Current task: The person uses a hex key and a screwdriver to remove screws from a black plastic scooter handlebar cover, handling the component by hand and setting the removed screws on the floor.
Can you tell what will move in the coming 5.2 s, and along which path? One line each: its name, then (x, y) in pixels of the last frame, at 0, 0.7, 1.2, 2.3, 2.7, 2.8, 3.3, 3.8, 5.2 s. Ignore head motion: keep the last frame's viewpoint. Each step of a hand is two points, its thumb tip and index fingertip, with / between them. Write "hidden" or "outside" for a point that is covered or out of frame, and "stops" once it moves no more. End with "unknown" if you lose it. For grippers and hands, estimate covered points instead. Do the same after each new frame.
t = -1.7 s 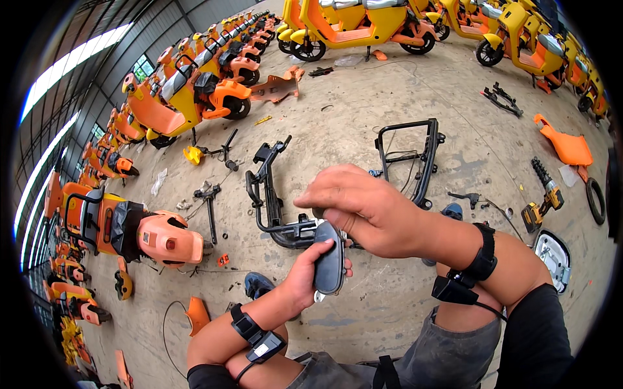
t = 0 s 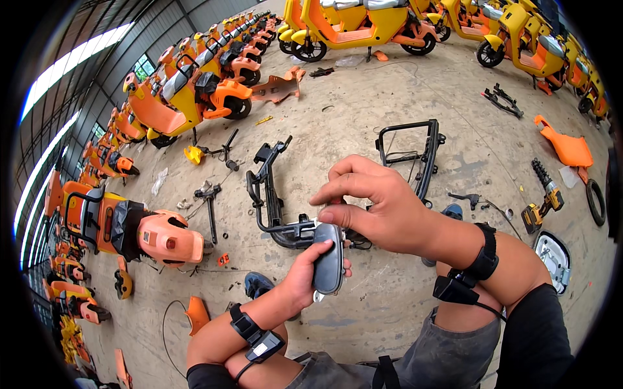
black plastic handlebar cover: (328, 261) (328, 259) (328, 262) (328, 261) (328, 263) (329, 261) (327, 261) (329, 260) (343, 272)
left hand: (328, 241)/(343, 248) (328, 240)/(344, 245) (328, 240)/(341, 249) (328, 241)/(342, 249) (328, 242)/(341, 251) (329, 242)/(341, 252) (328, 241)/(342, 250) (329, 242)/(348, 247) (348, 260)/(359, 262)
right hand: (333, 218)/(316, 197) (329, 210)/(315, 191) (331, 221)/(314, 200) (332, 211)/(319, 195) (334, 208)/(316, 188) (336, 207)/(318, 190) (327, 216)/(317, 190) (331, 207)/(324, 180) (326, 217)/(317, 195)

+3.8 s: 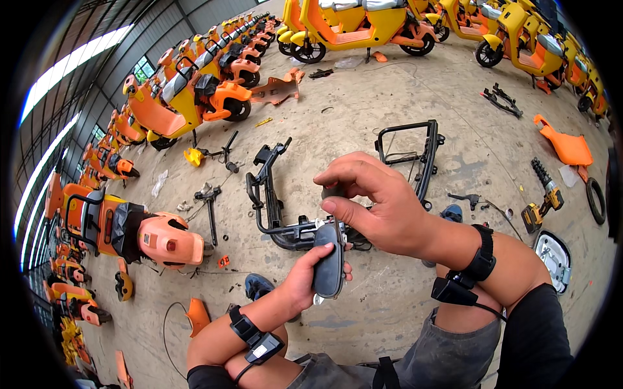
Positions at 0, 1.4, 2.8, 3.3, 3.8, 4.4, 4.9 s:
black plastic handlebar cover: (328, 262) (343, 274) (295, 232) (281, 241) (287, 238) (332, 244) (324, 253)
dark-handled screwdriver: (333, 197) (329, 213) (328, 247) (310, 250) (317, 247) (361, 211) (338, 203)
left hand: (328, 243)/(348, 248) (347, 261)/(358, 263) (307, 235)/(303, 220) (290, 246)/(284, 229) (298, 244)/(292, 227) (337, 244)/(342, 238) (328, 241)/(336, 238)
right hand: (329, 209)/(323, 182) (324, 218)/(316, 196) (362, 254)/(370, 248) (383, 296)/(390, 296) (381, 292)/(389, 292) (370, 218)/(358, 213) (332, 204)/(345, 188)

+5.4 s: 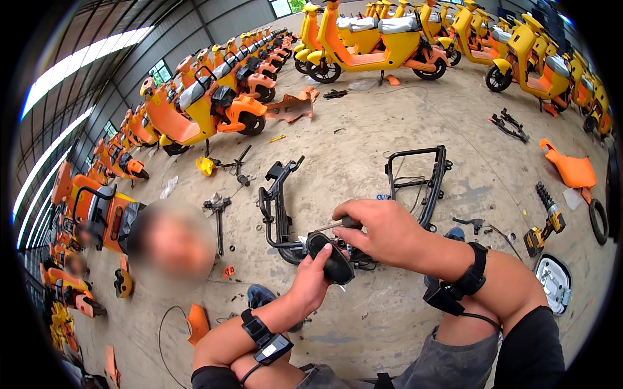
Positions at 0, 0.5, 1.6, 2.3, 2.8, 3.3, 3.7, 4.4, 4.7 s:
black plastic handlebar cover: (331, 260) (329, 263) (329, 267) (330, 266) (328, 267) (331, 269) (332, 268) (336, 274) (335, 274)
dark-handled screwdriver: (345, 224) (342, 227) (340, 228) (338, 232) (332, 234) (338, 232) (334, 233) (339, 229) (346, 234)
left hand: (327, 247)/(337, 244) (326, 248)/(335, 246) (327, 253)/(333, 254) (330, 255)/(336, 255) (328, 256)/(333, 255) (333, 258)/(337, 259) (333, 259)/(338, 258) (339, 263)/(341, 264) (339, 263)/(342, 264)
right hand: (341, 233)/(342, 217) (339, 236)/(340, 221) (343, 239)/(339, 218) (341, 229)/(348, 222) (346, 241)/(332, 224) (341, 231)/(347, 215) (340, 244)/(321, 216) (338, 234)/(334, 210) (347, 230)/(354, 212)

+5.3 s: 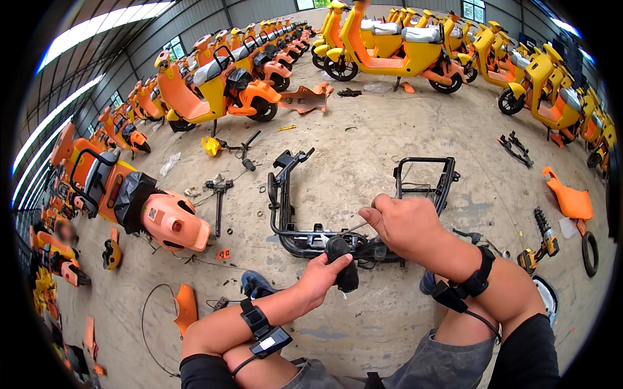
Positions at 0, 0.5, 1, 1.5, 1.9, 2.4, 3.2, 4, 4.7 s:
right hand: (369, 224)/(381, 211) (371, 222)/(379, 211) (367, 229)/(374, 211) (370, 227)/(376, 206) (367, 224)/(370, 198) (371, 220)/(371, 191) (378, 227)/(381, 205) (372, 223)/(372, 197) (368, 222)/(375, 211)

